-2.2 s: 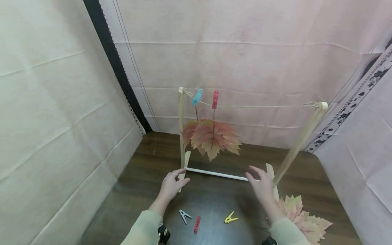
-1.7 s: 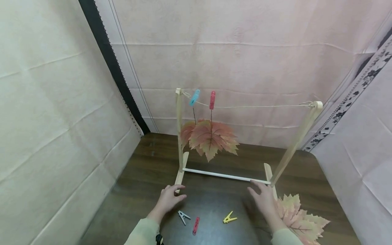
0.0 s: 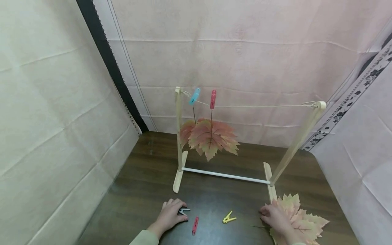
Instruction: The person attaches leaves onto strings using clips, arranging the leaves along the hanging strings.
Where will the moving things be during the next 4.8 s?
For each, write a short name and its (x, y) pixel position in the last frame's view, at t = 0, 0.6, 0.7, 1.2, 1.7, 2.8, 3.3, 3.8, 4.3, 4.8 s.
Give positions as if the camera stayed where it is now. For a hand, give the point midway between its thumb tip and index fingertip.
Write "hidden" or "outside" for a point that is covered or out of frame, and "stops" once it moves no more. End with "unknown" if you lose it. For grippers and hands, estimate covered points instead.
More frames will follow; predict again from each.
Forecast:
grey clothespin: (183, 212) (184, 204) (184, 202) (182, 195) (184, 185) (185, 163) (192, 149) (199, 137) (207, 122) (218, 107)
autumn maple leaf: (299, 218) (298, 220) (298, 220) (290, 219) (283, 215) (274, 187) (275, 184) (274, 179) (265, 170) (266, 168)
left hand: (186, 213) (187, 205) (187, 202) (185, 194) (184, 182) (184, 160) (191, 148) (198, 136) (206, 120) (218, 106)
right hand: (259, 216) (259, 216) (259, 216) (260, 204) (262, 188) (275, 162) (275, 156) (275, 148) (268, 139) (264, 133)

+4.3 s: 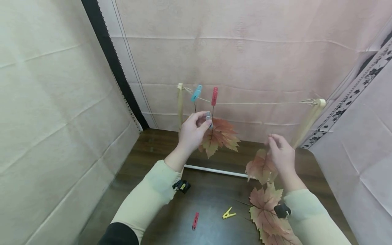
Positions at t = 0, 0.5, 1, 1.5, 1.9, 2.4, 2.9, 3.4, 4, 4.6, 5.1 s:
grey clothespin: (209, 119) (219, 104) (227, 97) (236, 92) (234, 93) (236, 95) (236, 96) (239, 97) (238, 104) stops
autumn maple leaf: (265, 167) (266, 164) (255, 161) (241, 155) (236, 151) (234, 147) (234, 145) (235, 143) (230, 141) (235, 143) (235, 143)
left hand: (208, 117) (219, 103) (227, 93) (235, 87) (234, 88) (236, 91) (236, 93) (238, 94) (237, 89) (229, 101) (215, 121)
right hand: (268, 136) (264, 130) (252, 125) (239, 118) (233, 114) (231, 112) (231, 112) (233, 111) (234, 112) (245, 119) (251, 130)

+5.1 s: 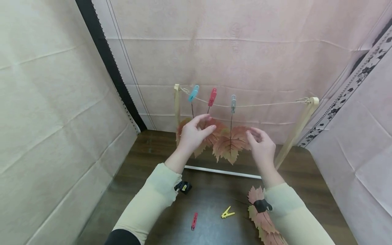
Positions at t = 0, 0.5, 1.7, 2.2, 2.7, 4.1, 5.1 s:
yellow clothespin: (227, 213) (227, 213) (227, 213) (227, 213) (227, 213) (229, 211) (223, 202)
autumn maple leaf: (260, 210) (260, 210) (260, 210) (260, 210) (260, 210) (270, 212) (269, 208)
left hand: (211, 121) (201, 126) (195, 156) (200, 174) (207, 188) (230, 210) (224, 203)
right hand: (247, 130) (246, 142) (247, 170) (248, 184) (246, 195) (243, 206) (246, 194)

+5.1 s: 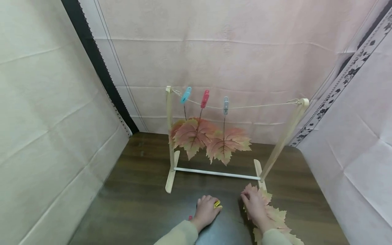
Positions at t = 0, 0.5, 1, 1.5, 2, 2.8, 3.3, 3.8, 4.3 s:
yellow clothespin: (217, 204) (213, 179) (218, 170) (223, 152) (228, 126) (243, 97) (244, 99) stops
autumn maple leaf: (263, 210) (257, 202) (253, 191) (251, 180) (246, 167) (244, 152) (243, 147) (244, 145) (242, 143)
left hand: (219, 205) (214, 179) (218, 166) (222, 148) (226, 123) (242, 92) (243, 93) stops
right hand: (240, 195) (244, 181) (249, 169) (248, 158) (245, 146) (245, 132) (244, 127) (245, 123) (244, 121)

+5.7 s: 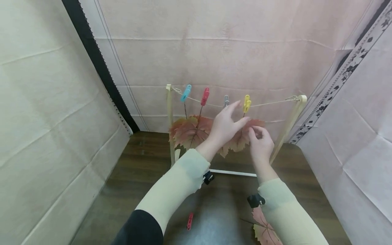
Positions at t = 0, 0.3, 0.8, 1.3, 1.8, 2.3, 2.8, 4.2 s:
left hand: (243, 109) (235, 122) (223, 139) (213, 155) (203, 171) (196, 191) (190, 206) (190, 220)
right hand: (250, 127) (254, 134) (255, 149) (254, 165) (246, 180) (245, 196) (246, 209) (246, 217)

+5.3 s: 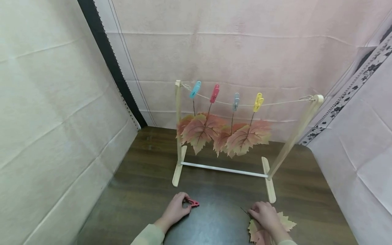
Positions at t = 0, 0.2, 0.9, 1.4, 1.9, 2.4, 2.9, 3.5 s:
red clothespin: (192, 202) (192, 199) (191, 190) (191, 182) (190, 178) (192, 169) (191, 160) (198, 148)
autumn maple leaf: (271, 229) (270, 229) (269, 227) (265, 222) (261, 217) (259, 206) (259, 194) (261, 182)
left hand: (189, 203) (189, 199) (191, 190) (191, 181) (191, 176) (193, 167) (192, 159) (200, 147)
right hand: (249, 212) (249, 215) (249, 206) (250, 194) (255, 184) (259, 174) (261, 167) (270, 156)

